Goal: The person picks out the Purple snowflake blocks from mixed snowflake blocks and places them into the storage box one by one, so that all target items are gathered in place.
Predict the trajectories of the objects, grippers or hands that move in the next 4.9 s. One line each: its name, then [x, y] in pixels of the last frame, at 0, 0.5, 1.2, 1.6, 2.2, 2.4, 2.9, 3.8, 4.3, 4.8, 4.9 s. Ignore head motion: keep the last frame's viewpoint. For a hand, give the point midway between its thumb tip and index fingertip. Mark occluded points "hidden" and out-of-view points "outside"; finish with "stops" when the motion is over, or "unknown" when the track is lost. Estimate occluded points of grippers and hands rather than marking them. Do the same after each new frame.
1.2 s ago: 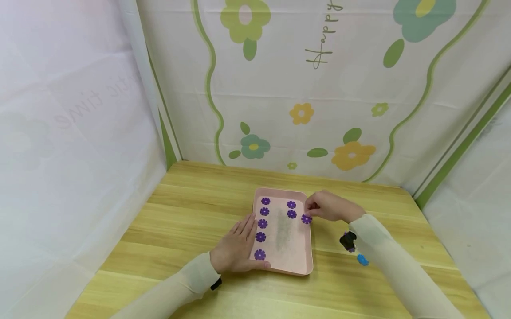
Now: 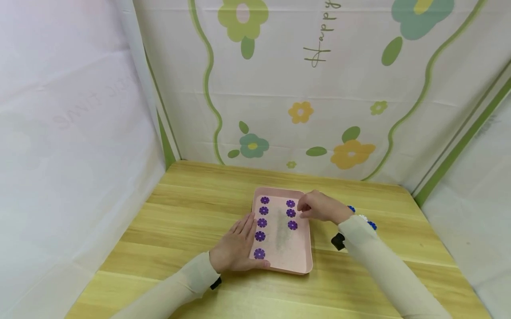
purple snowflake block: [348, 236] [348, 236] [348, 236] [348, 234] [349, 234] [343, 229] [315, 221] [292, 236] stops
right hand: [300, 217] [336, 231] [349, 240] [349, 239] [350, 232] [347, 226] [318, 219] [292, 233] [308, 228] [341, 242] [345, 244]

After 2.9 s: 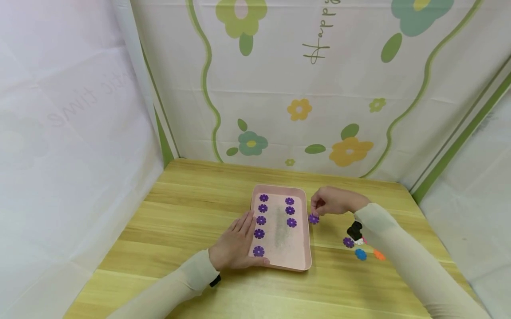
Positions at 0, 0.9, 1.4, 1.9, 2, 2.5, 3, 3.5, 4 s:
purple snowflake block: [314, 219] [291, 234] stops
purple snowflake block: [348, 242] [348, 242] [348, 242] [348, 242] [348, 242] [349, 242] [348, 242] [329, 235] hidden
right hand: [317, 216] [291, 231] [307, 225] [340, 239] [344, 241] [347, 248] [348, 246] [331, 234] unknown

